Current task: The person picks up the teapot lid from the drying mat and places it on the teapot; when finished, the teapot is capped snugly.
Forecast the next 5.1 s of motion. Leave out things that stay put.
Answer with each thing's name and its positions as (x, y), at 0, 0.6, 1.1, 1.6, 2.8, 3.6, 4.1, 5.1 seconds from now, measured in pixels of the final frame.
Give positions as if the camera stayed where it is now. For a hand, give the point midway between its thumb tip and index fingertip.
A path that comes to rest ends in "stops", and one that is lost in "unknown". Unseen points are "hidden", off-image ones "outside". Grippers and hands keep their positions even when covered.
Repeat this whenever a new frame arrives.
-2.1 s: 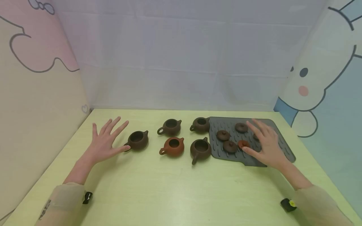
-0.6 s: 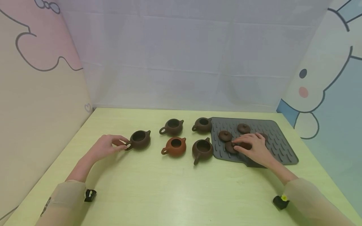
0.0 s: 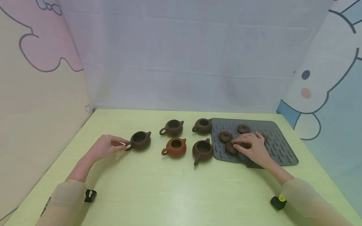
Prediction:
dark brown teapot lid: (231, 148) (228, 141) (218, 138) (198, 139) (149, 137) (141, 133) (139, 137) (139, 137)
right hand: (233, 144) (229, 139) (219, 135) (200, 136) (149, 133) (139, 130) stops

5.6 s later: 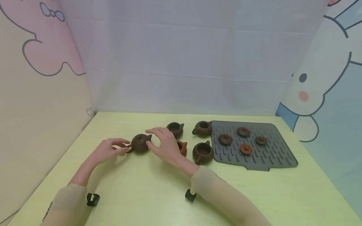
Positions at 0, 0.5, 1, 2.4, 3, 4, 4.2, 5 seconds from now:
left hand: (129, 147) (129, 139) (138, 138) (163, 150) (164, 153) stops
right hand: (145, 137) (155, 139) (168, 142) (214, 139) (232, 136) (246, 147) (245, 147) (242, 144)

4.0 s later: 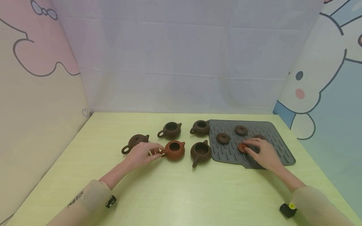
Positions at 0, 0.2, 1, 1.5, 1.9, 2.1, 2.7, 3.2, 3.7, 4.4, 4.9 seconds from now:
red clay teapot lid: (244, 148) (244, 147) (240, 144) (229, 143) (222, 144) (217, 146) (200, 147) (188, 146) (178, 146) (174, 146) (174, 146)
right hand: (244, 145) (243, 146) (240, 143) (230, 143) (222, 144) (216, 145) (200, 146) (188, 144) (178, 143) (173, 143) (173, 144)

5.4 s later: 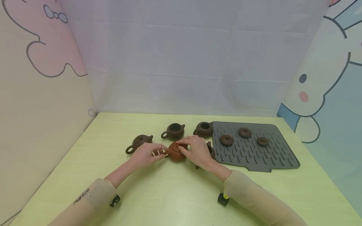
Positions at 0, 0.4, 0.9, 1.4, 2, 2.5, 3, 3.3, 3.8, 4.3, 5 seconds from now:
dark brown teapot lid: (226, 140) (226, 140) (226, 140) (226, 140) (226, 140) (226, 140) (227, 140) (227, 140) (226, 139) (221, 139) (209, 145)
left hand: (166, 154) (166, 154) (169, 150) (177, 151) (187, 160) (193, 164) (195, 168) stops
right hand: (176, 145) (178, 145) (187, 143) (199, 139) (212, 134) (221, 132) (226, 136) (226, 137) (225, 135) (220, 136) (208, 142)

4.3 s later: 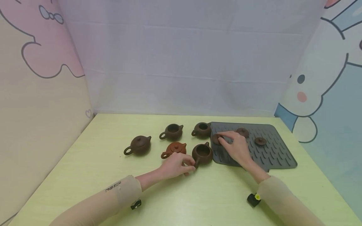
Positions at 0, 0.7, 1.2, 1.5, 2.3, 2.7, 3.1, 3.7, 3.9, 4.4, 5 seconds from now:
dark brown teapot lid: (218, 139) (206, 145) (203, 149) stops
left hand: (194, 169) (194, 169) (194, 169) (194, 169) (194, 169) (193, 169) (182, 149) (165, 128) (165, 129) (164, 133) (162, 134)
right hand: (218, 136) (206, 142) (203, 145) (202, 146) stops

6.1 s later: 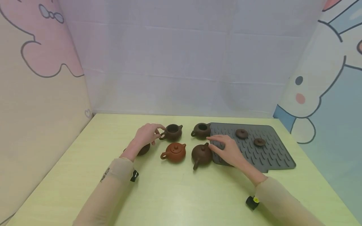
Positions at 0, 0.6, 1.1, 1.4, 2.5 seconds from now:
dark brown teapot lid: (242, 134) (242, 134) (242, 134) (241, 133) (222, 123)
right hand: (208, 143) (226, 130) (241, 128) (242, 131) (222, 120)

